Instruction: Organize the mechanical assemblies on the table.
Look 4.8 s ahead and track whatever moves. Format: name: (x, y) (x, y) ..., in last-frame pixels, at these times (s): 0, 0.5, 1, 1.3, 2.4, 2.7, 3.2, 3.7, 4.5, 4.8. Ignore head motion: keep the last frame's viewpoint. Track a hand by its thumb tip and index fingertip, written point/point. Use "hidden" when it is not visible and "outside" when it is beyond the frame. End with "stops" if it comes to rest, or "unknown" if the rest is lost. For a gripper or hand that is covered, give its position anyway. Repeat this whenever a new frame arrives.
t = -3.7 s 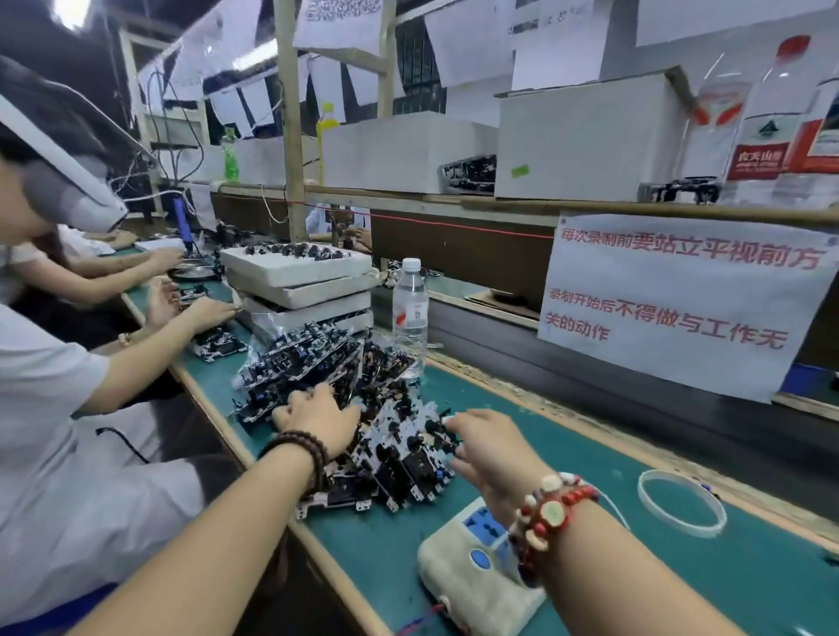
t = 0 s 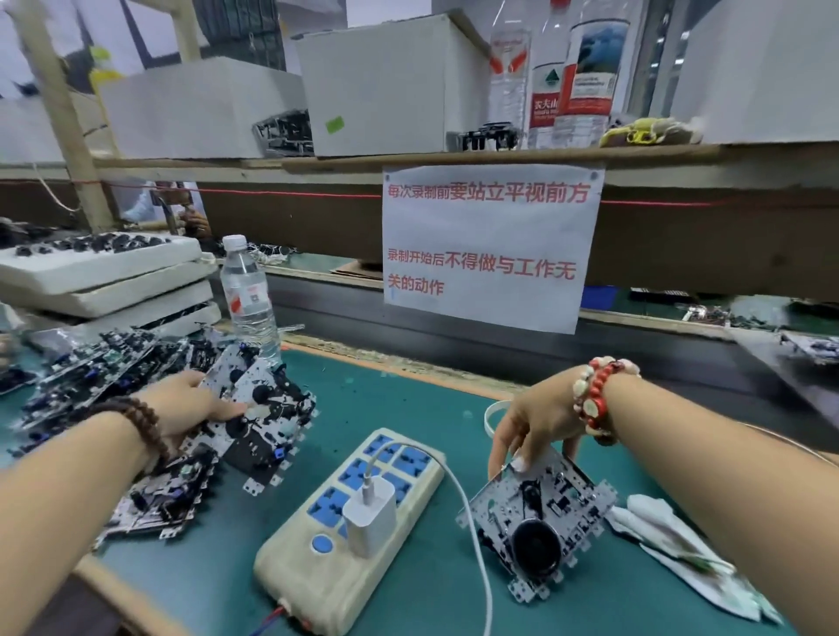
metal cassette mechanism with black flywheel: (266, 422) (385, 386) (499, 435) (524, 496) (719, 568) outside (464, 626) (472, 595) stops
metal cassette mechanism with black flywheel: (233, 378) (337, 352) (440, 383) (467, 416) (443, 504) (432, 459) (439, 466) (554, 523) (624, 553) (614, 536)
left hand: (255, 413)/(223, 382) (356, 377)/(337, 354) (481, 423)/(471, 402) (499, 441)/(504, 443) (413, 479)/(413, 473) (407, 439)/(401, 439) (418, 443)/(412, 443) (544, 464)/(547, 482) (337, 341)/(345, 345) unknown

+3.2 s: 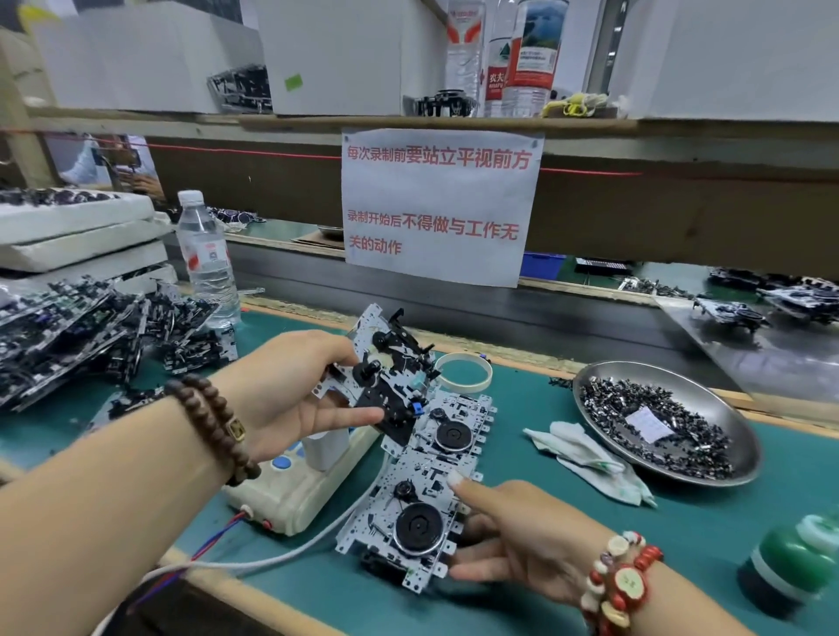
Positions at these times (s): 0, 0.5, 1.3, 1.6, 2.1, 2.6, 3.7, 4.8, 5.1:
metal cassette mechanism with black flywheel: (406, 518) (417, 490) stops
metal cassette mechanism with black flywheel: (383, 376) (475, 415) (543, 463) (538, 453) (529, 436) stops
metal cassette mechanism with black flywheel: (125, 407) (125, 407) (125, 407) (125, 407) (135, 407) (142, 407) (182, 296) (455, 428) (450, 413)
left hand: (365, 360)/(359, 355) (468, 369)/(470, 384) (296, 285)/(303, 288) unknown
right hand: (439, 480)/(447, 502) (487, 483)/(462, 395) (560, 436)/(558, 449) unknown

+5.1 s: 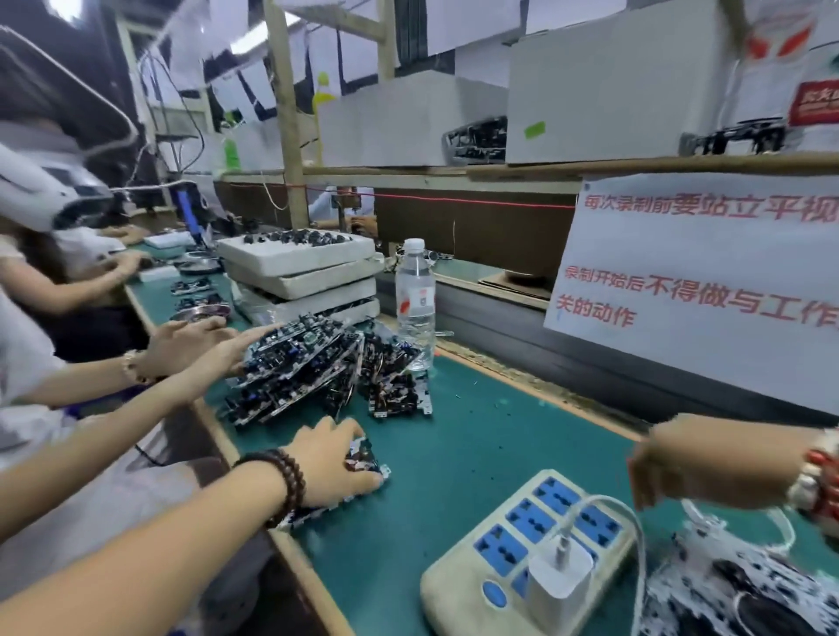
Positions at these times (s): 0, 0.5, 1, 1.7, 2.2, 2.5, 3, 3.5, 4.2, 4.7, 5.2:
metal cassette mechanism with black flywheel: (338, 479) (347, 476) (399, 448) (689, 409) outside outside outside outside stops
metal cassette mechanism with black flywheel: hidden hidden hidden hidden hidden hidden hidden hidden (432, 389) (405, 385) (422, 392)
bunch of black and metal cassette mechanisms: (295, 367) (295, 367) (295, 367) (295, 367) (295, 367) (295, 367) (295, 367) (295, 367) (398, 437) (379, 443) (398, 440)
left hand: (382, 474)/(363, 429) (366, 510)/(351, 434) (433, 447)/(435, 429) (621, 393)/(598, 371) (815, 383)/(811, 390) outside outside (713, 433)/(724, 434) (420, 420)/(390, 359) (389, 399)/(396, 375) (367, 394)/(386, 361)
right hand: (645, 475)/(612, 495) (442, 429)/(420, 439) (421, 448)/(407, 397) (709, 432)/(701, 429) outside outside outside outside (456, 457)/(429, 373) (420, 409)/(399, 366) (468, 384)/(444, 365)

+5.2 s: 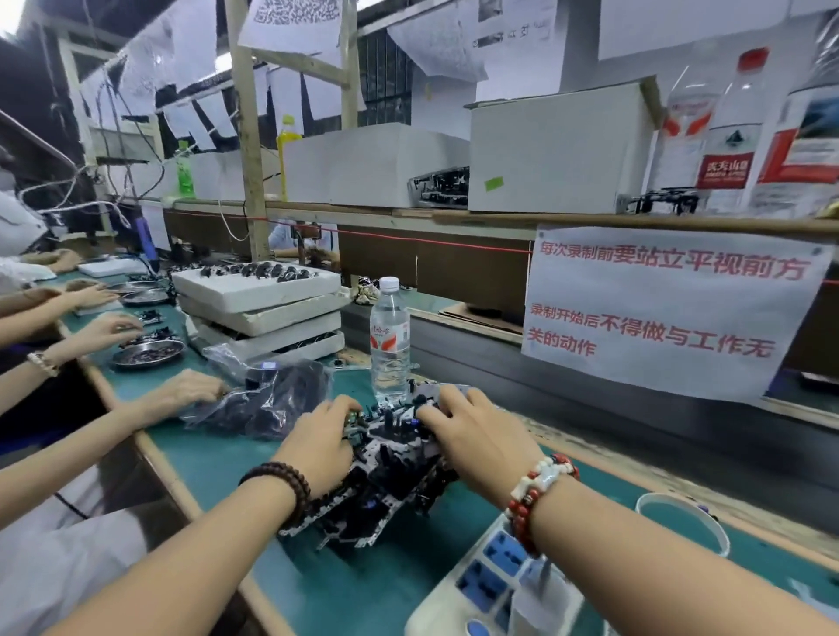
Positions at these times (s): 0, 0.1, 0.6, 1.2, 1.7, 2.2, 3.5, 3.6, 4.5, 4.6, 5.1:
metal cassette mechanism with black flywheel: (400, 433) (410, 430) (500, 368) (590, 439) (835, 560) outside hidden hidden hidden hidden hidden
metal cassette mechanism with black flywheel: hidden hidden (400, 464) (423, 446) (402, 417) (503, 367) outside outside hidden hidden hidden
metal cassette mechanism with black flywheel: hidden hidden hidden hidden hidden hidden hidden hidden (455, 432) (454, 426) (449, 412)
bunch of black and metal cassette mechanisms: (378, 483) (385, 486) (398, 500) stops
left hand: (344, 436)/(362, 402) (362, 443)/(377, 409) (425, 432)/(393, 366) (415, 449)/(404, 416) (375, 420)/(367, 411) (485, 353)/(483, 341) outside outside (463, 435)/(449, 403) (469, 460)/(437, 402) (465, 447)/(452, 371)
right hand: (446, 423)/(422, 406) (454, 421)/(431, 400) (520, 386)/(528, 382) (616, 441)/(617, 407) outside outside outside outside (636, 581)/(654, 582) (608, 550)/(607, 539) (608, 510)/(634, 523)

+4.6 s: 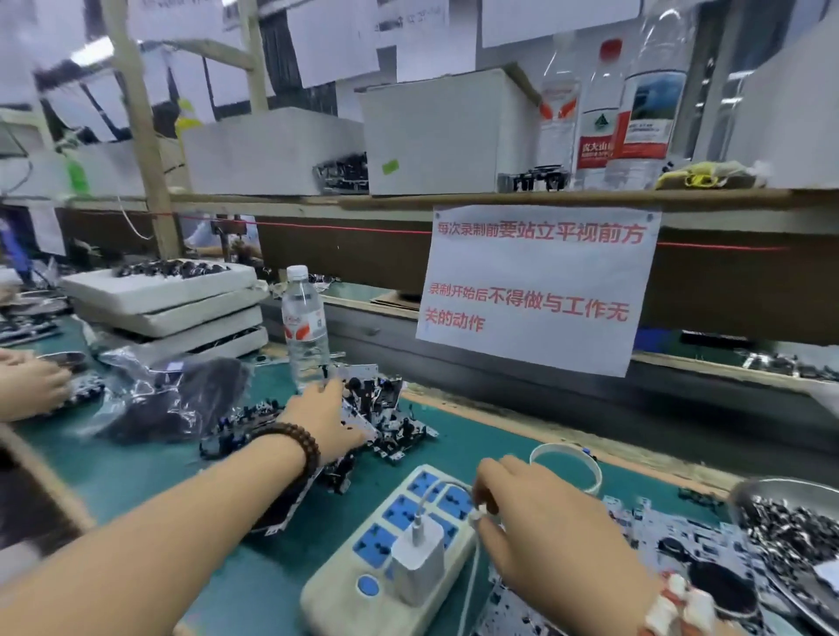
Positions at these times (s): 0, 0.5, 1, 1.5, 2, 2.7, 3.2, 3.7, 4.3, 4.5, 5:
metal cassette mechanism with black flywheel: (357, 400) (356, 389) (355, 393) (326, 388) (377, 361) (425, 364) (417, 354) (429, 362) (428, 347) (433, 343) (442, 360)
metal cassette mechanism with black flywheel: hidden hidden hidden (341, 430) (394, 407) (426, 428) (418, 412) (415, 417) (434, 407) (443, 399) (447, 414)
left hand: (370, 429)/(341, 380) (373, 419)/(357, 349) (372, 409)/(357, 358) (345, 386)/(314, 354) (388, 362)/(359, 312) (422, 376)/(420, 309) (404, 360)/(404, 294) (390, 373)/(403, 314) (403, 379)/(412, 325) (404, 377)/(409, 317) (405, 387)/(418, 321)
right hand: (462, 483)/(464, 475) (481, 453)/(499, 460) (513, 459)/(523, 467) (555, 425)/(557, 439) (565, 424)/(564, 434) (425, 378)/(414, 330) (438, 373)/(420, 326) (444, 390)/(432, 336) (484, 368)/(454, 327) (497, 370)/(469, 332) (494, 380)/(467, 339)

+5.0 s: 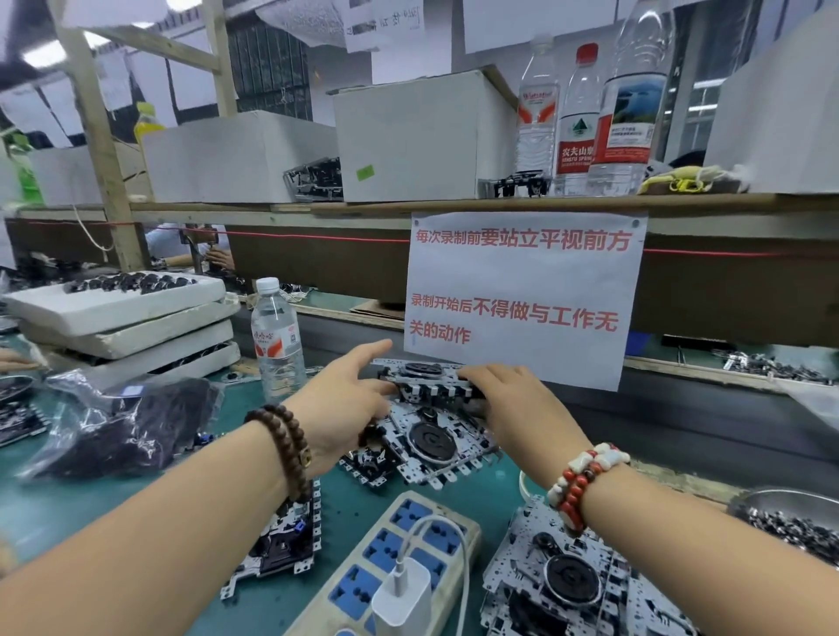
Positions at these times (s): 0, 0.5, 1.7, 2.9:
metal cassette mechanism with black flywheel: (426, 380) (461, 388) outside outside
metal cassette mechanism with black flywheel: (433, 442) (421, 469) (355, 460) (363, 492)
left hand: (385, 413)/(398, 339) (396, 399)/(433, 319) (311, 447)/(333, 409) outside
right hand: (481, 400)/(452, 357) (488, 375)/(495, 395) (538, 594)/(587, 626) (510, 582)/outside

